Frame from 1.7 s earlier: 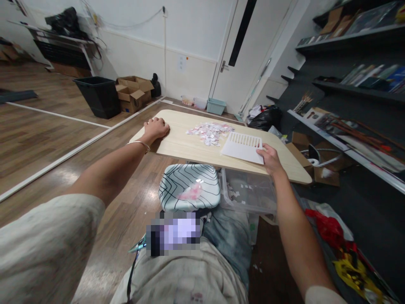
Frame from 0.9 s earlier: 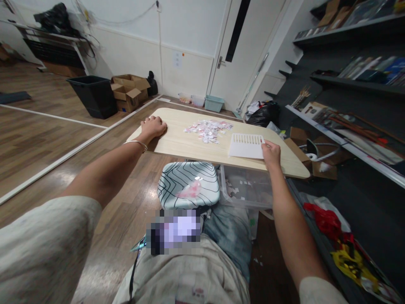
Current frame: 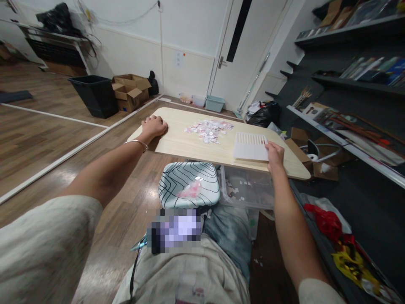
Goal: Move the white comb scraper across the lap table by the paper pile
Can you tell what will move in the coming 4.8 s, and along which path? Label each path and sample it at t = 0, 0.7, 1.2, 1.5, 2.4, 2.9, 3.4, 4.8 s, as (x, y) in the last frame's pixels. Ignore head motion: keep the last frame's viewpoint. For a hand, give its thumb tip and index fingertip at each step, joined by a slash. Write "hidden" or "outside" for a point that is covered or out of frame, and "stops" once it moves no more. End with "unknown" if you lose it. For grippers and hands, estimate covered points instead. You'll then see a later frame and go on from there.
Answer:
white comb scraper: (251, 147) (251, 142) (245, 137) (245, 141) (241, 143) (245, 138) (242, 143) (246, 143)
right hand: (264, 145)/(262, 145) (263, 139)/(267, 143) (250, 141)/(261, 140) (253, 144)/(258, 143) (247, 145)/(255, 143) (249, 142)/(258, 141) (250, 146)/(256, 142) (256, 145)/(262, 144)

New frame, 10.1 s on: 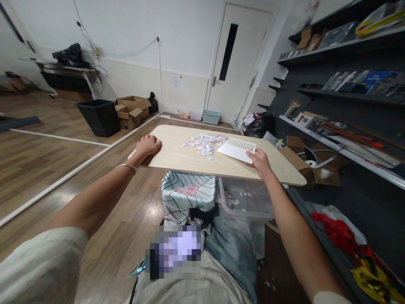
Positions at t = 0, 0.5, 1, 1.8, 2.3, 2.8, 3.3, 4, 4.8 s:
white comb scraper: (237, 150) (238, 151) (245, 155) (252, 160) (237, 152) (239, 148) (239, 149) (246, 151) (247, 160)
right hand: (241, 152)/(251, 150) (246, 154)/(251, 151) (254, 155)/(257, 152) (260, 160)/(261, 155) (244, 153)/(250, 150) (243, 150)/(251, 148) (247, 151)/(253, 150) (256, 155)/(259, 154) (258, 160)/(259, 158)

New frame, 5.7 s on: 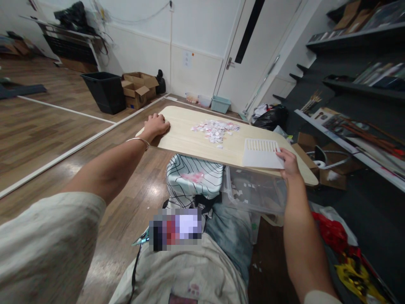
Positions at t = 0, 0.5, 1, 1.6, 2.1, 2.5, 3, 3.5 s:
white comb scraper: (263, 154) (260, 147) (246, 140) (249, 143) (250, 144) (252, 145) (246, 148) (240, 153)
right hand: (274, 153)/(276, 151) (270, 150)/(272, 147) (255, 144)/(260, 143) (261, 145)/(266, 145) (262, 146)/(266, 144) (263, 147)/(267, 146) (258, 149)/(259, 145) (249, 153)/(251, 149)

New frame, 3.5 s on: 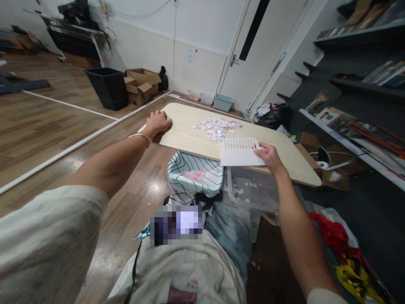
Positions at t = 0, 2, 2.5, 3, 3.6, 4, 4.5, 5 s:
white comb scraper: (242, 152) (248, 140) (248, 140) (251, 138) (246, 140) (249, 143) (256, 138) (257, 142)
right hand: (251, 152)/(254, 148) (255, 141)/(262, 142) (258, 141)/(262, 142) (262, 140)/(264, 141) (257, 142)/(259, 141) (259, 144)/(262, 143) (265, 141)/(269, 142) (271, 142)/(270, 142)

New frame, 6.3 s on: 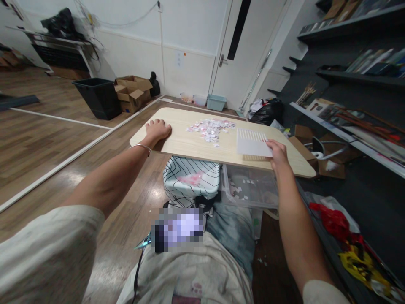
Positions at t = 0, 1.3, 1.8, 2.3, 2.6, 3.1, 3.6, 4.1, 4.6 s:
white comb scraper: (254, 143) (253, 140) (247, 141) (254, 146) (258, 149) (253, 152) (251, 142) (249, 146) (248, 141)
right hand: (262, 142)/(265, 143) (263, 141)/(268, 141) (256, 141)/(262, 141) (264, 144)/(265, 141) (265, 147)/(266, 144) (261, 147)/(264, 146) (257, 141)/(266, 142) (256, 146)/(261, 143) (254, 144)/(262, 141)

